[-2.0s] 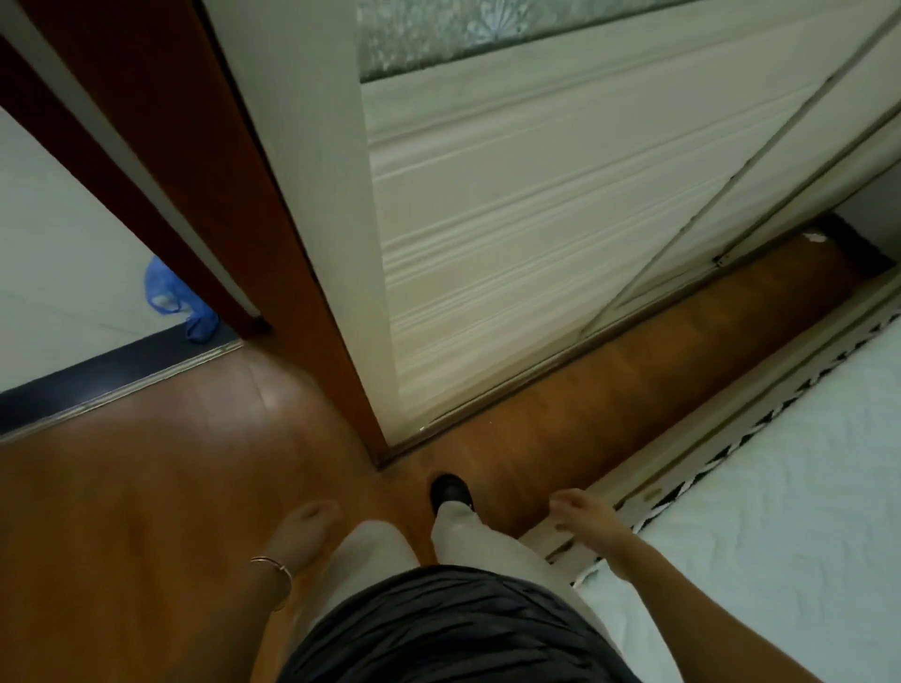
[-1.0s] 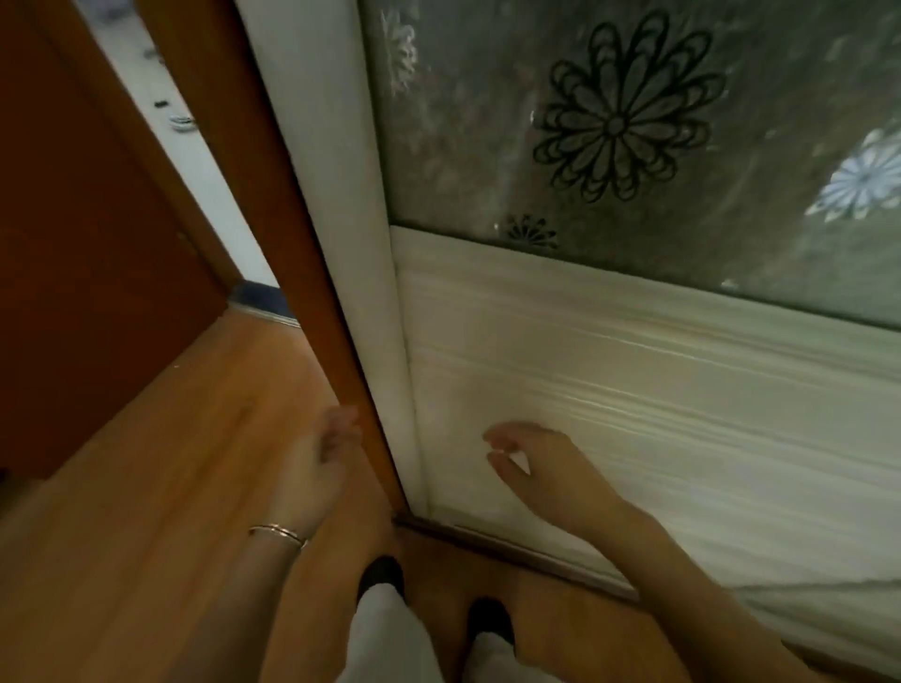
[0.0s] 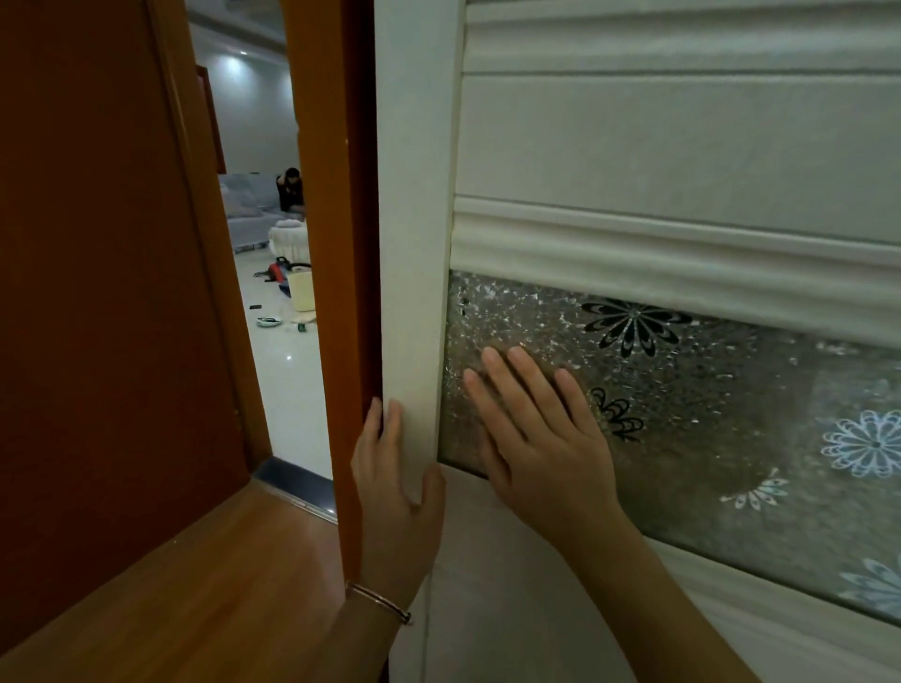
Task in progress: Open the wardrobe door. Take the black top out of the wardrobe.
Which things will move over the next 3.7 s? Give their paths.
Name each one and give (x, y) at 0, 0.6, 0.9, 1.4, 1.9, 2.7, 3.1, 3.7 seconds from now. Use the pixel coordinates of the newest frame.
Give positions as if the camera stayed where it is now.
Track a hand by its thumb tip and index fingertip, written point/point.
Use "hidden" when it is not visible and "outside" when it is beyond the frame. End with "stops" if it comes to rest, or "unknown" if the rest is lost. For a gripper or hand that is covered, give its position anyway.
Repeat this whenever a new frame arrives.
white sliding wardrobe door: (648, 352) (883, 442) outside outside hidden hidden hidden hidden
black Li-Ning top with hangers: hidden hidden (754, 328) (754, 328) (754, 328) (754, 328) (754, 328) (844, 234)
left hand: (439, 451)/(398, 395) (584, 526)/(573, 456) (801, 606)/(830, 526) outside outside outside outside outside
right hand: (488, 414)/(476, 359) (627, 464)/(684, 409) (842, 526)/outside outside outside outside outside outside

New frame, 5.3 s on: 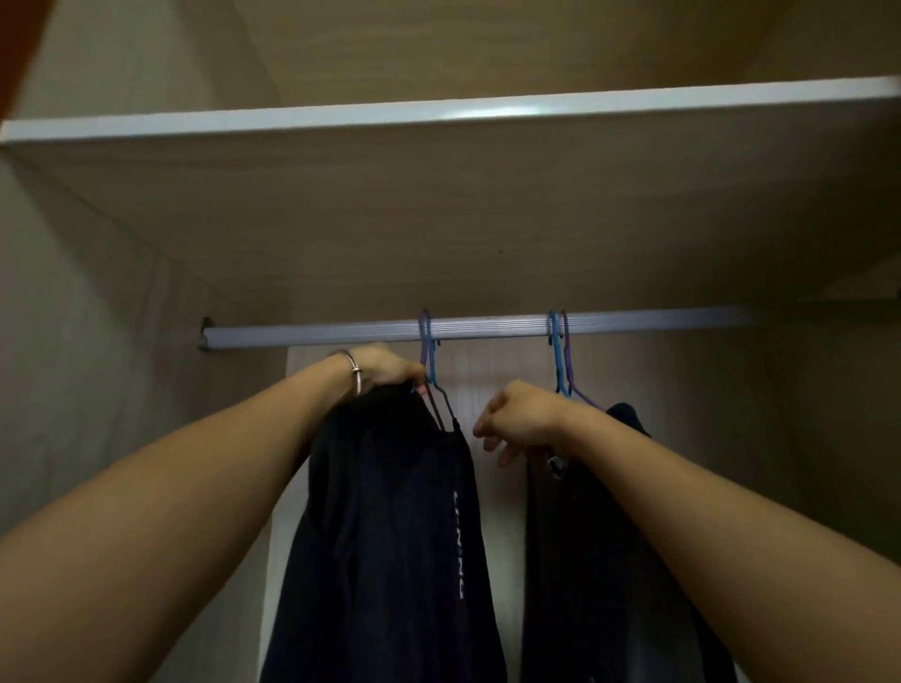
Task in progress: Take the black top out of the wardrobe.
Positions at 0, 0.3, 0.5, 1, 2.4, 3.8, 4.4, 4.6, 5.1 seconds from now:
black Li-Ning top with hangers: (387, 549) (341, 524) (262, 551) hidden hidden hidden hidden hidden hidden
left hand: (424, 386)/(414, 392) (393, 347)/(369, 356) (341, 352)/(312, 365) unknown
right hand: (479, 428)/(475, 436) (483, 387)/(480, 400) (404, 386)/(417, 355) outside unknown

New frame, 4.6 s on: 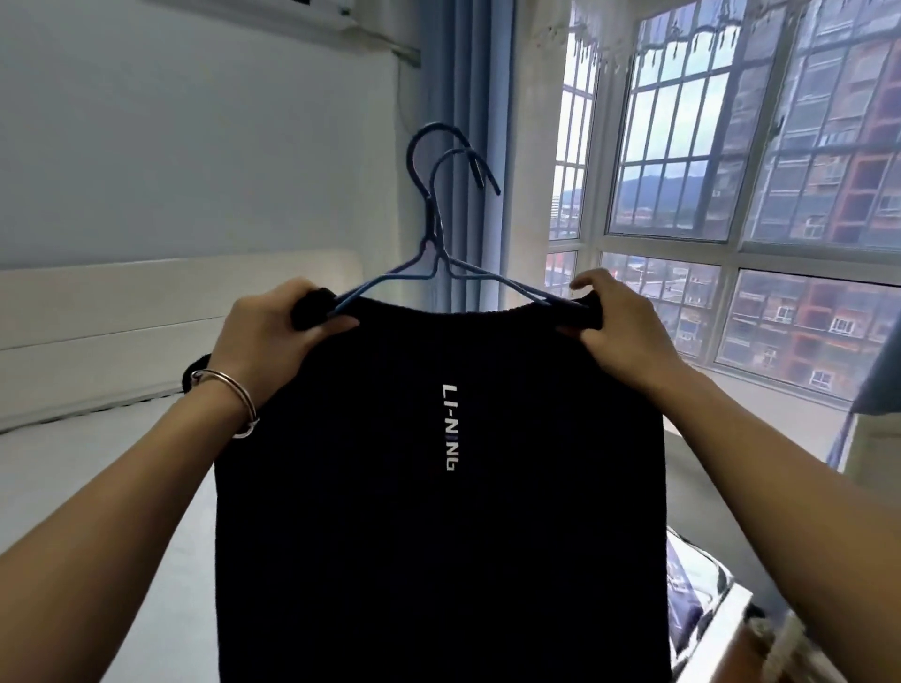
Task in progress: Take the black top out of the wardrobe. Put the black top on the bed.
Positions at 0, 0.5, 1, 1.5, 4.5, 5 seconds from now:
black Li-Ning top with hangers: (443, 500) (514, 423) (469, 510) (417, 519) hidden hidden
left hand: (354, 318)/(327, 306) (424, 238)/(384, 230) (404, 453)/(389, 450) (363, 472)/(348, 459) unknown
right hand: (560, 323)/(566, 287) (556, 239)/(567, 220) (494, 419)/(498, 411) (429, 465)/(429, 444) unknown

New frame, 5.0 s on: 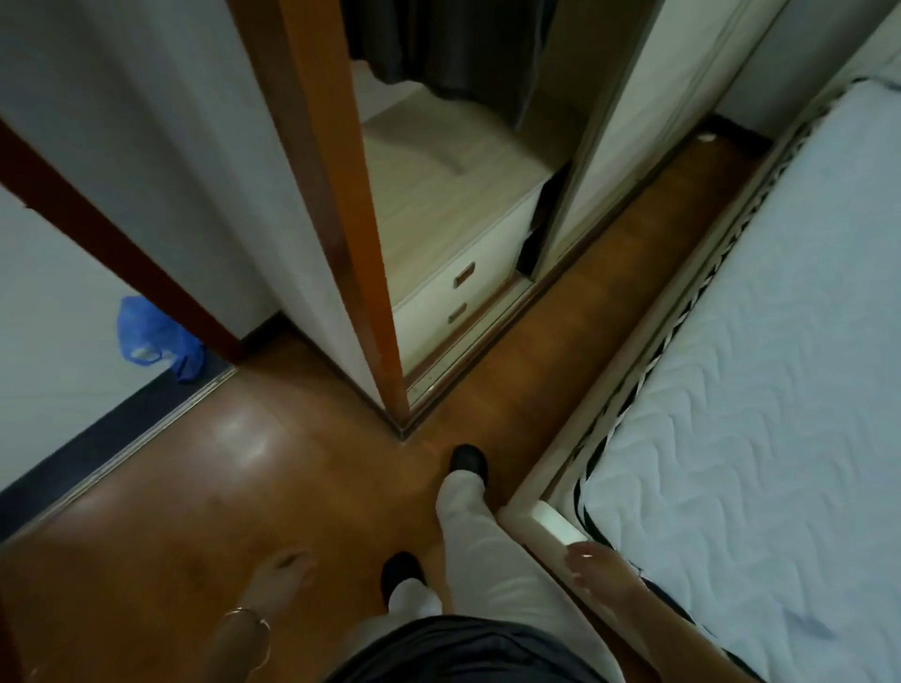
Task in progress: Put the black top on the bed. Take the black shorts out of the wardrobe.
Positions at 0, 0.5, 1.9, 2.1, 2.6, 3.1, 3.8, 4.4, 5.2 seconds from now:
black shorts: hidden outside outside outside outside outside (348, 173) outside outside
grey T-shirt on blue hanger: (458, 49) (458, 49) (458, 49) outside outside outside outside hidden hidden
right hand: (566, 567)/(561, 564) (628, 411)/(618, 414) outside outside unknown

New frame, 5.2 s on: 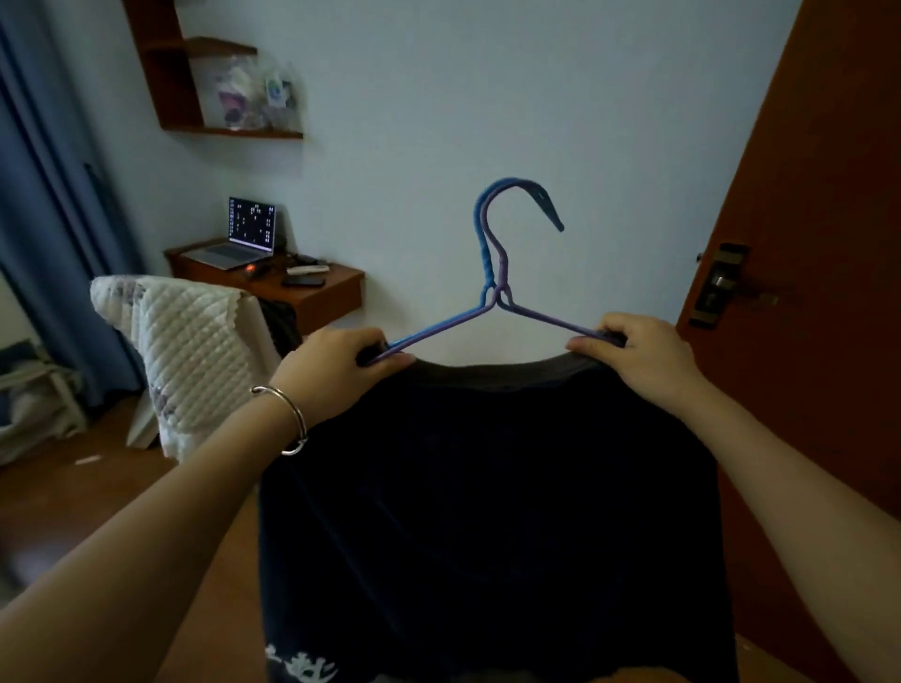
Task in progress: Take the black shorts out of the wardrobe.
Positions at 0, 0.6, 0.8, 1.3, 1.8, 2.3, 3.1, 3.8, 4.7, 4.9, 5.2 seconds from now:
black shorts: (493, 535) (297, 445) (194, 445) outside outside outside outside outside outside outside outside
purple wire hanger: (503, 299) (254, 299) (121, 289) outside outside hidden hidden outside hidden outside hidden
grey T-shirt on blue hanger: (493, 375) (272, 358) (154, 350) outside outside outside outside outside stops
left hand: (412, 354)/(386, 369) (203, 339)/(183, 360) (66, 345)/(50, 356) outside outside unknown
right hand: (563, 336)/(593, 356) (306, 313)/(328, 312) (186, 301)/(203, 297) outside outside outside outside outside outside outside outside

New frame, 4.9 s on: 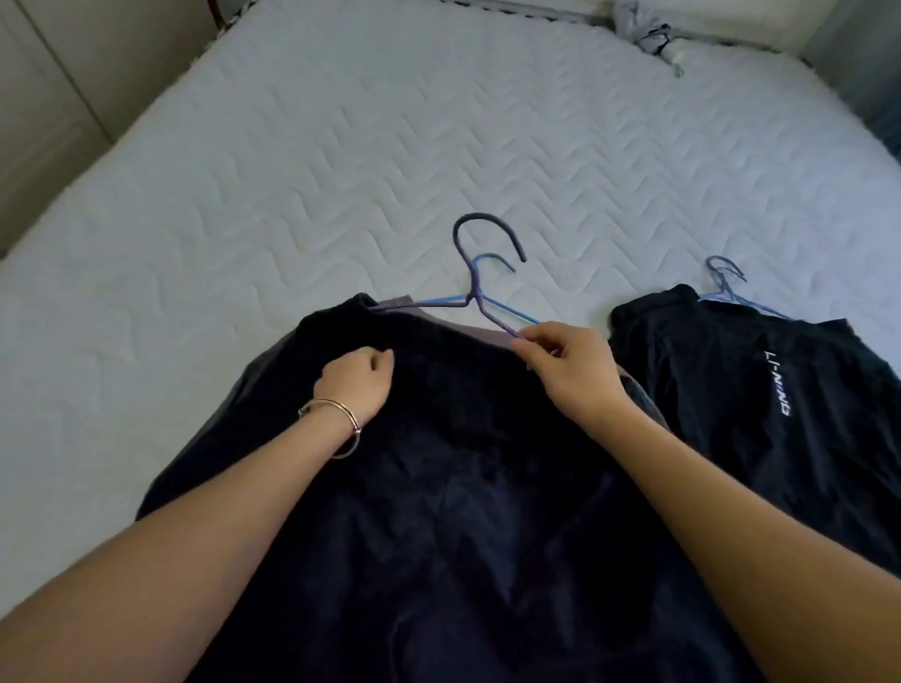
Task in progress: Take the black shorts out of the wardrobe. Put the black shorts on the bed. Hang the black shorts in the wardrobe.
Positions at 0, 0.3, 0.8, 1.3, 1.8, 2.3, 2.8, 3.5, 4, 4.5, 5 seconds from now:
black shorts: (450, 514) outside hidden hidden hidden hidden hidden hidden hidden hidden hidden
purple wire hanger: (476, 294) (441, 236) hidden hidden hidden hidden hidden hidden hidden hidden hidden
left hand: (393, 351)/(391, 363) (575, 256)/(517, 322) unknown
right hand: (512, 339)/(507, 344) (585, 354)/(505, 320) unknown

